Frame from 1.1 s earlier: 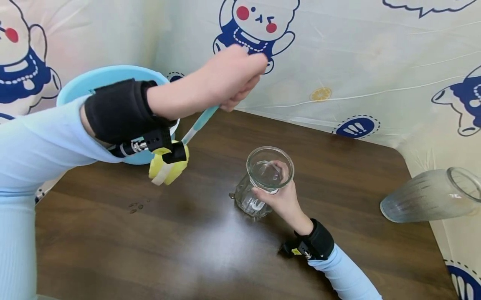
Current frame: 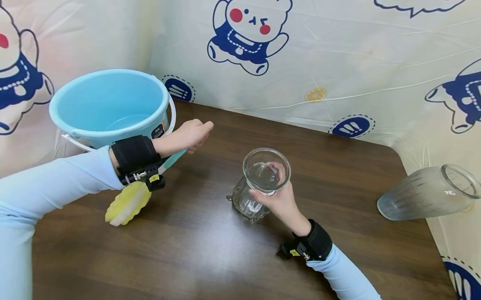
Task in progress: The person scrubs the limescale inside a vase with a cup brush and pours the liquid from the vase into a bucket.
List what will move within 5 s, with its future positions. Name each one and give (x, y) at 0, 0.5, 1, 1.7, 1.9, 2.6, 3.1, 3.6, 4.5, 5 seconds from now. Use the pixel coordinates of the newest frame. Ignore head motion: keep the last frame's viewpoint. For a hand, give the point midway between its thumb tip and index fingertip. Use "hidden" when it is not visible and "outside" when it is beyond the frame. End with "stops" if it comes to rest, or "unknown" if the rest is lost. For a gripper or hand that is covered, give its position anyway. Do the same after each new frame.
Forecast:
yellow sponge cup brush with teal handle: (147, 184) (149, 189) (155, 190) (115, 196) stops
clear glass vase with white ribbon: (258, 186) (257, 186) (258, 186) (258, 185) (257, 185) (258, 186) (257, 183) (258, 140) (207, 90) (197, 87)
left hand: (198, 133) (197, 143) (197, 151) (207, 155) (234, 166) (261, 178) (261, 177) (256, 123) (185, 60) (161, 60)
right hand: (253, 178) (253, 178) (253, 178) (253, 179) (252, 179) (249, 189) (251, 187) (260, 147) (215, 83) (195, 74)

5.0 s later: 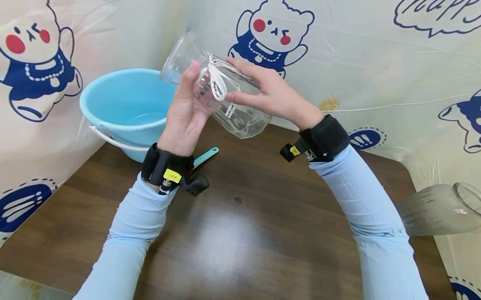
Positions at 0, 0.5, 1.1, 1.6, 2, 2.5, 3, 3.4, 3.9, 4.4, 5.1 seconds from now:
clear glass vase with white ribbon: (221, 90) (209, 87) (197, 85) (193, 88) (189, 88) (189, 89) (187, 78) (193, 65) (217, 62) (241, 67) (274, 100)
left hand: (191, 63) (174, 66) (160, 73) (157, 75) (157, 80) (158, 83) (150, 65) (158, 50) (193, 36) (234, 40) (276, 78)
right hand: (221, 77) (204, 70) (184, 69) (176, 68) (167, 66) (167, 66) (177, 59) (195, 55) (221, 64) (241, 74) (269, 101)

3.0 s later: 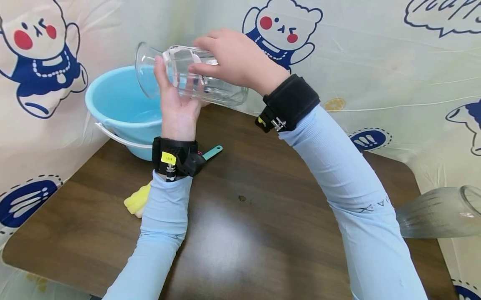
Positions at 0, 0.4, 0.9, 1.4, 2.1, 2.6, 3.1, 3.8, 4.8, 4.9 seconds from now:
clear glass vase with white ribbon: (194, 76) (201, 63) (226, 60) (251, 66) (283, 100) (295, 124) (312, 139) (342, 153) (370, 165) (369, 166)
left hand: (157, 63) (166, 47) (202, 34) (243, 39) (285, 78) (298, 106) (315, 126) (347, 143) (374, 156) (374, 158)
right hand: (185, 57) (203, 53) (229, 63) (249, 73) (276, 100) (286, 120) (306, 135) (339, 148) (369, 161) (368, 162)

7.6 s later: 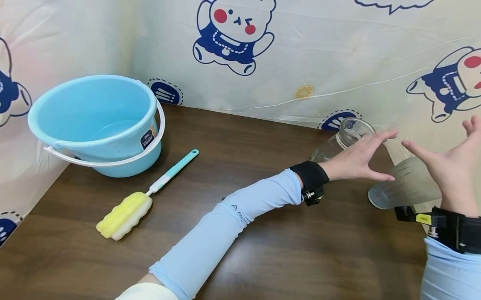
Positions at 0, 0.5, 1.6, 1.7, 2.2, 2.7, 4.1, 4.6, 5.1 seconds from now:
tall gray ribbed glass vase: (410, 184) (410, 184) (415, 182) (414, 183) (415, 185) (420, 179) (396, 141) (351, 139) (312, 145)
left hand: (390, 156) (394, 173) (384, 175) (384, 175) (385, 176) (400, 172) (380, 137) (332, 134) (292, 142)
right hand: (438, 126) (464, 162) (426, 174) (426, 174) (426, 177) (429, 171) (406, 138) (355, 131) (315, 138)

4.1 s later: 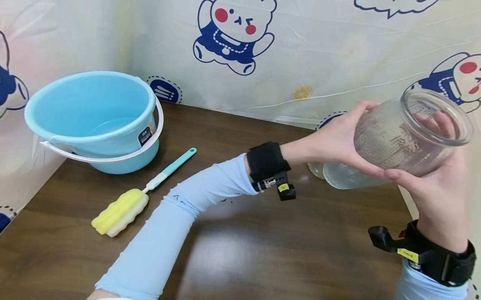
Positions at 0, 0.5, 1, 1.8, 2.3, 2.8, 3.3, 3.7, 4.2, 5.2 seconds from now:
tall gray ribbed glass vase: (391, 142) (347, 138) (308, 144) (259, 169) (249, 177) stops
left hand: (376, 138) (328, 134) (290, 141) (246, 167) (235, 178) (235, 178) (227, 172) (213, 159) (198, 154) (178, 159)
right hand: (401, 140) (351, 132) (312, 138) (262, 164) (248, 176) stops

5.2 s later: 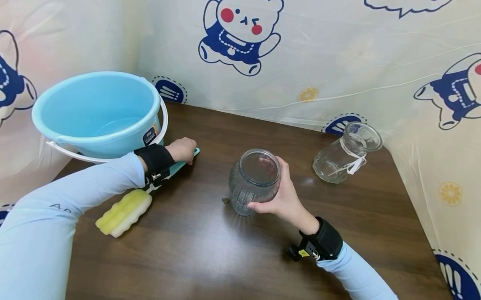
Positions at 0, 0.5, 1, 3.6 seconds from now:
left hand: (182, 160) (186, 158) (196, 141) unknown

